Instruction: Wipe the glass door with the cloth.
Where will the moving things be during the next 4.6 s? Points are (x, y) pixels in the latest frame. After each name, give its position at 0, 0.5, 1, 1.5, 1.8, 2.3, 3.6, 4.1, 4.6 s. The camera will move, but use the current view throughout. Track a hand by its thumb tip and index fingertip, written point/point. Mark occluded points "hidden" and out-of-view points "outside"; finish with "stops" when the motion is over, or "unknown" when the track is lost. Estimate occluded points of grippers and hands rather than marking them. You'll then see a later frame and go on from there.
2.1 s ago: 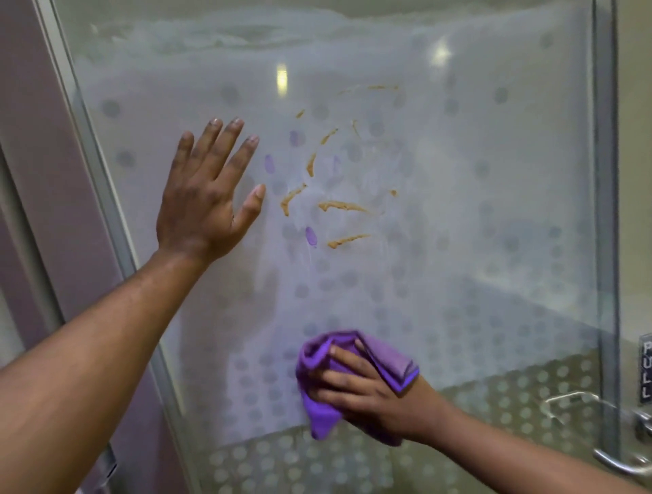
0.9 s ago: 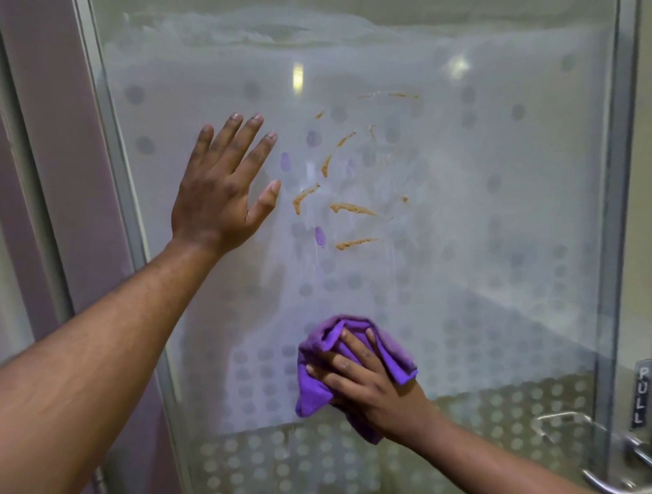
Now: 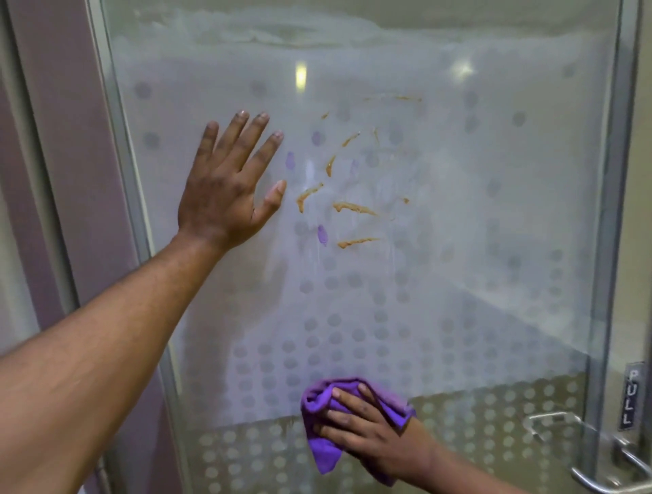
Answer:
purple cloth: (349, 420) (354, 477) (272, 441) (348, 418) (250, 442) (259, 434) (433, 417) (471, 371) (488, 389)
left hand: (278, 173)/(269, 124) (279, 324)/(274, 278) (277, 325)/(274, 279) (282, 326)/(275, 280) stops
right hand: (350, 433)/(316, 422) outside/(328, 488) (302, 451)/(256, 446) (358, 430)/(318, 414) (262, 458)/(239, 450) (266, 456)/(232, 446) (413, 409)/(453, 379) (451, 358)/(490, 340) (469, 377)/(507, 358)

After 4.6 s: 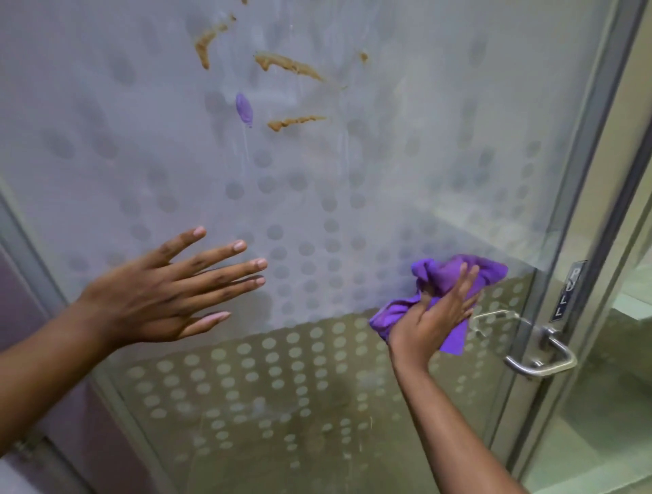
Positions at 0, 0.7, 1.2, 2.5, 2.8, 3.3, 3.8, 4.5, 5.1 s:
purple cloth: (443, 295) (406, 226) (378, 173) (291, 17) (335, 160) outside outside (333, 213) outside
left hand: (228, 301)/(257, 263) (203, 252)/(213, 193) (92, 99)/outside (100, 103)/(62, 20) (95, 100)/(61, 24) (100, 102)/(62, 22) (93, 104)/(60, 22) (104, 104)/(65, 23) (98, 96)/(41, 4)
right hand: (425, 285)/(465, 264) (383, 237)/(388, 179) (353, 183)/(367, 118) (258, 20)/outside (326, 181)/(307, 118) outside outside (320, 232)/(301, 192) outside

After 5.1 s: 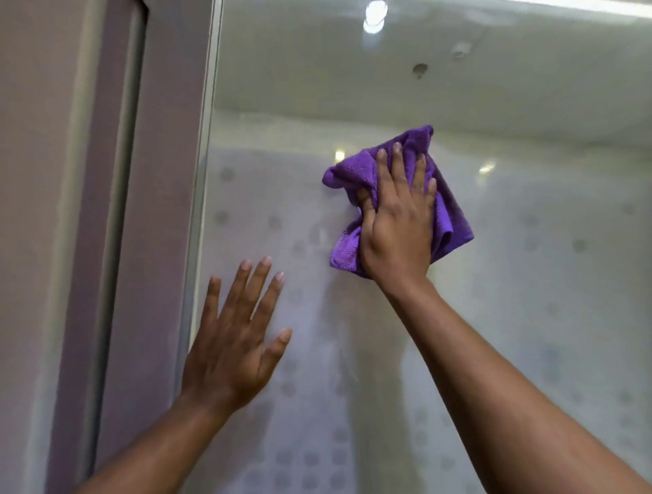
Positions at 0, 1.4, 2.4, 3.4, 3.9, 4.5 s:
purple cloth: (395, 202) (425, 228) (338, 351) (216, 453) (253, 168) (234, 205)
left hand: (285, 321)/(274, 269) (206, 258)/(189, 205) (208, 258)/(192, 205) (186, 305)/(174, 251) (177, 293)/(172, 249) (183, 300)/(172, 249)
right hand: (368, 189)/(388, 153) (412, 235)/(417, 193) (316, 348)/(354, 313) (188, 453)/(215, 396) (224, 155)/(237, 116) (217, 208)/(211, 160)

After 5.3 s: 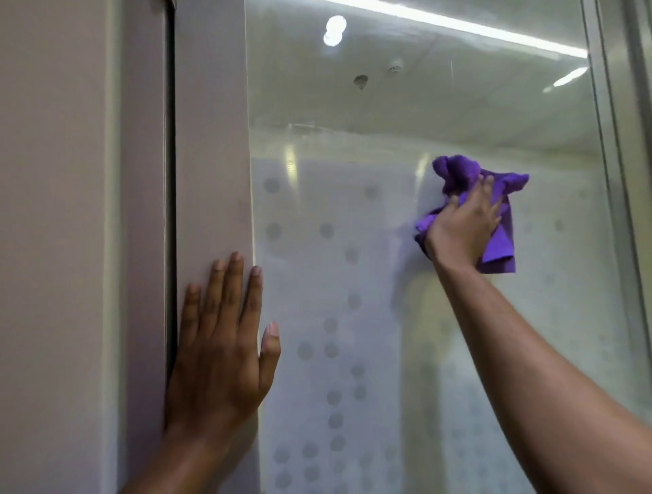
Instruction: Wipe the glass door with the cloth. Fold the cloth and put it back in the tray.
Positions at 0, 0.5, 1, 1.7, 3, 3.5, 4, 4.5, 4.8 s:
purple cloth: (475, 214) (389, 202) (382, 265) (327, 481) (424, 326) (370, 474) outside outside outside
left hand: (262, 323)/(247, 267) (258, 326)/(240, 270) (255, 331)/(244, 268) (249, 330)/(242, 268) (255, 331)/(246, 272) (301, 433)/(297, 359) outside outside outside
right hand: (459, 198)/(485, 174) (386, 214)/(376, 178) (360, 268)/(375, 225) (304, 476)/(309, 424) (408, 335)/(430, 288) (358, 470)/(356, 413) outside outside outside

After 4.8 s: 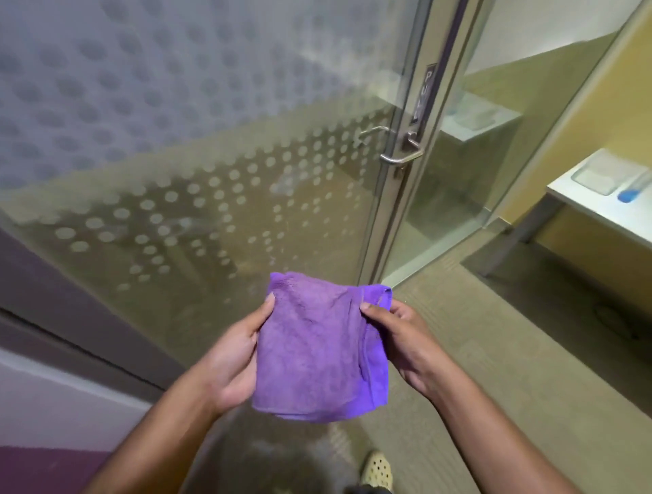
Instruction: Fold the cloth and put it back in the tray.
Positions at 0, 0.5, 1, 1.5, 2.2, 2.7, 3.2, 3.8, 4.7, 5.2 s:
purple cloth: (321, 346) (403, 317) (485, 307) (517, 269) (528, 183) (598, 185) (649, 172) (645, 141) (637, 121) (624, 150)
left hand: (280, 300)/(312, 310) (375, 327)/(375, 302) (451, 294)/(451, 274) (499, 256)/(496, 240) (526, 188)/(522, 186) (603, 186)/(606, 178) outside/(642, 156) (645, 122)/(641, 131) (624, 117)/(619, 116) (617, 143)/(612, 141)
right hand: (358, 304)/(350, 308) (428, 308)/(426, 299) (507, 282)/(503, 275) (521, 249)/(520, 240) (515, 200)/(508, 194) (606, 177)/(598, 180) outside/(645, 159) outside outside (632, 160)/(625, 159)

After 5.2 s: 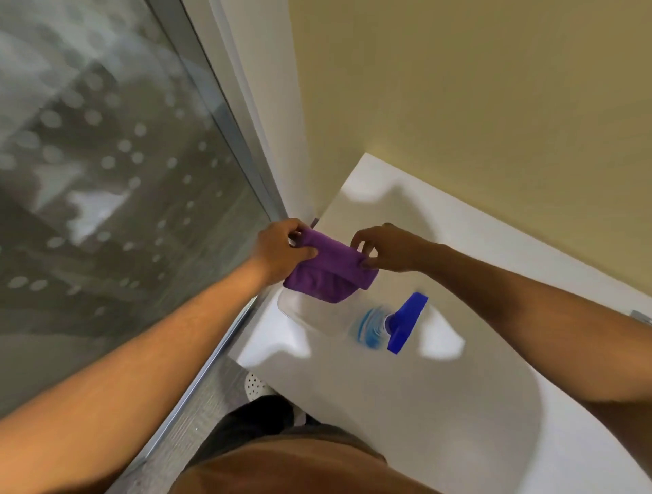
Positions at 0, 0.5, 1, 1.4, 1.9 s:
spray bottle with blue nozzle: (389, 326) (389, 326) (389, 326) (386, 336) (345, 289)
left hand: (313, 251)/(309, 235) (322, 245)/(314, 227) (299, 275)/(293, 266) (288, 286)/(291, 274) (285, 295)/(285, 282)
right hand: (360, 265)/(355, 252) (378, 253)/(375, 248) (385, 341)/(375, 303) (377, 356)/(385, 325) (326, 307)/(344, 275)

